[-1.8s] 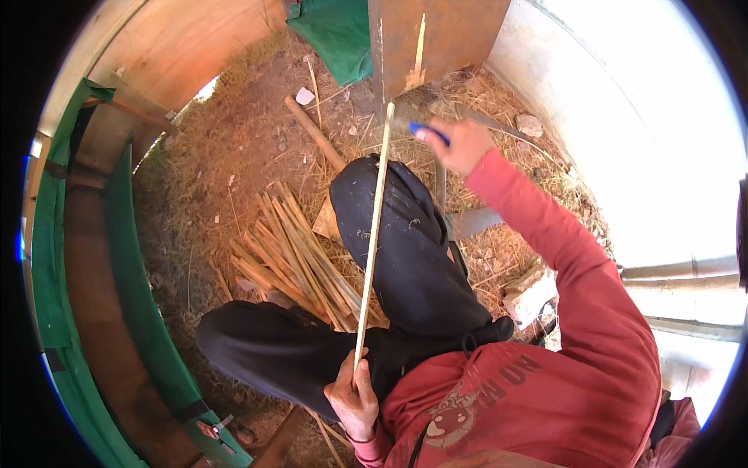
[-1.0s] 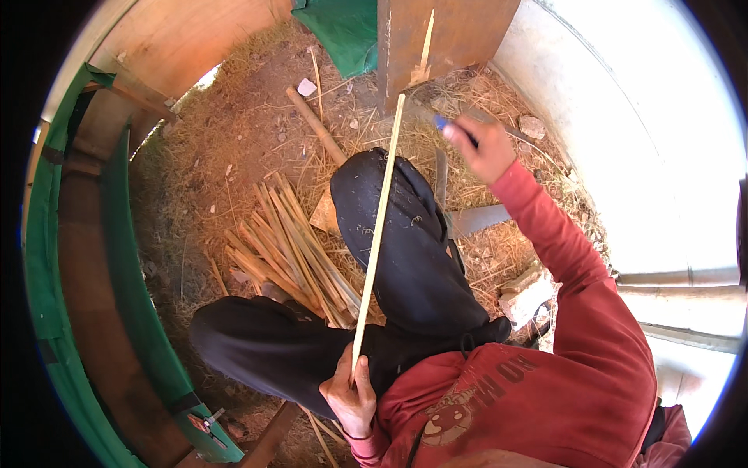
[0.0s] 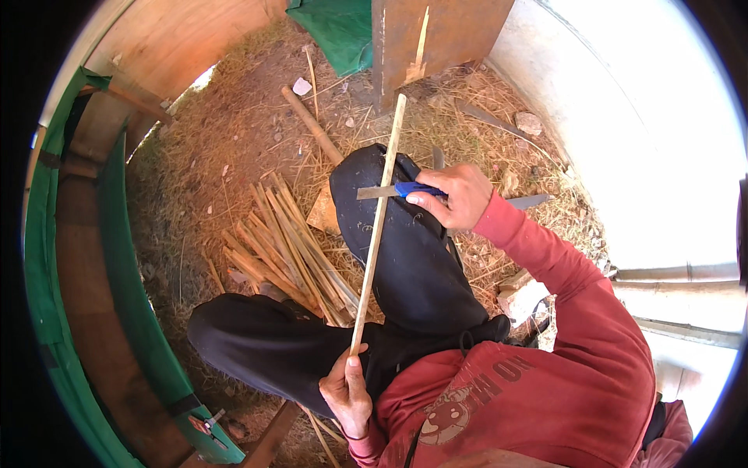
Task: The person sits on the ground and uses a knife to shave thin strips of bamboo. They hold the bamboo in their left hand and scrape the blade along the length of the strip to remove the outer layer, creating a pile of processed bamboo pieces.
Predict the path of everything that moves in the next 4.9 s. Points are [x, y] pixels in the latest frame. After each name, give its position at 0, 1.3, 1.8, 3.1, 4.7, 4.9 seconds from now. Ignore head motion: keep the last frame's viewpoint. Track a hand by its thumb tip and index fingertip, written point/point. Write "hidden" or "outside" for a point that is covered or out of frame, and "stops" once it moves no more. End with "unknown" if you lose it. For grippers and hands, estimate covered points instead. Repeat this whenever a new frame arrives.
blue-handled knife: [402, 190] [405, 204] [414, 150] [425, 159] [412, 163] [428, 134]
left hand: [350, 354]/[362, 347] [351, 354]/[346, 343] [355, 351]/[349, 342] [359, 355]/[355, 345] [352, 350]/[345, 338] [350, 350]/[343, 339]
right hand: [412, 199]/[423, 189] [418, 209]/[427, 198] [419, 166]/[432, 162] [432, 170]/[443, 171] [419, 174]/[431, 167] [430, 151]/[439, 148]

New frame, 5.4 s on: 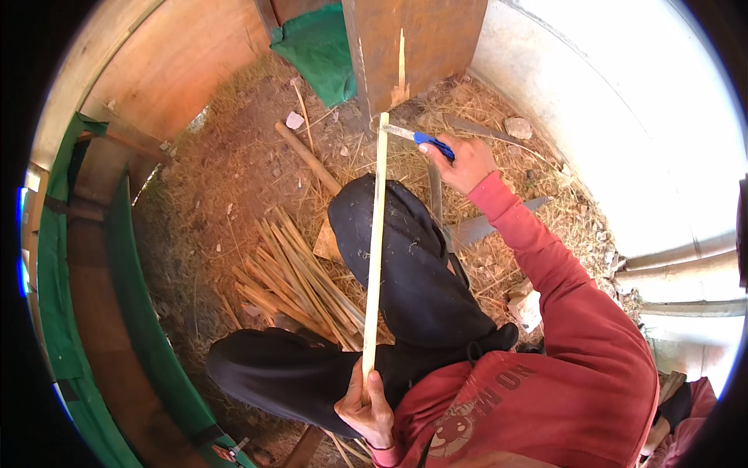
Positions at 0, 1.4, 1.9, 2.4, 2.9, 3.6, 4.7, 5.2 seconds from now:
long thin bamboo strip: [376, 246] [382, 246] [377, 242] [374, 229] stops
blue-handled knife: [420, 138] [438, 123] [393, 260] [392, 237] [403, 221] [403, 236] [408, 183] [408, 155]
left hand: [372, 369]/[360, 358] [371, 375]/[363, 363] [359, 356]/[383, 347] [360, 337]/[380, 333] [368, 340]/[377, 335] [366, 346]/[376, 342] [358, 354]/[372, 348] [357, 355]/[374, 348]
right hand: [422, 155]/[435, 152] [435, 132]/[448, 136] [404, 274]/[419, 260] [405, 254]/[420, 240] [411, 242]/[427, 229] [415, 247]/[427, 232] [417, 192]/[424, 187] [413, 164]/[421, 157]

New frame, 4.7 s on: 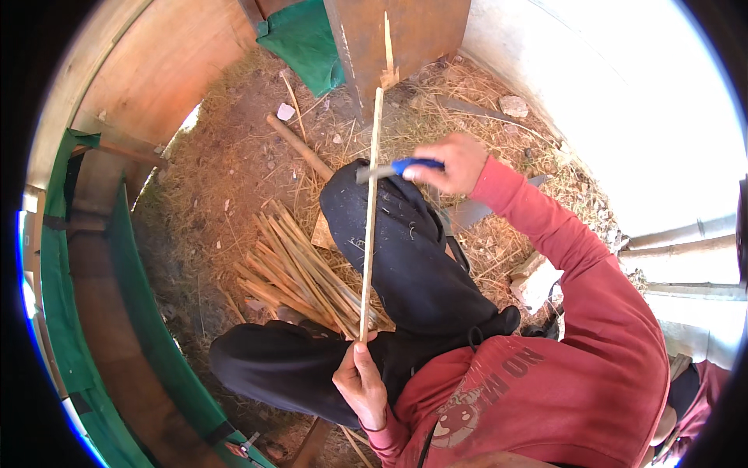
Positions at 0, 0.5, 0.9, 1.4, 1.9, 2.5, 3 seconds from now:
blue-handled knife: [399, 167] [398, 139] [446, 79] [409, 158] [406, 147] [406, 165] [416, 125]
right hand: [408, 177]/[416, 170] [403, 147]/[412, 140] [442, 83]/[458, 90] [416, 168]/[424, 163] [414, 153]/[422, 151] [415, 177]/[424, 170] [416, 135]/[429, 136]

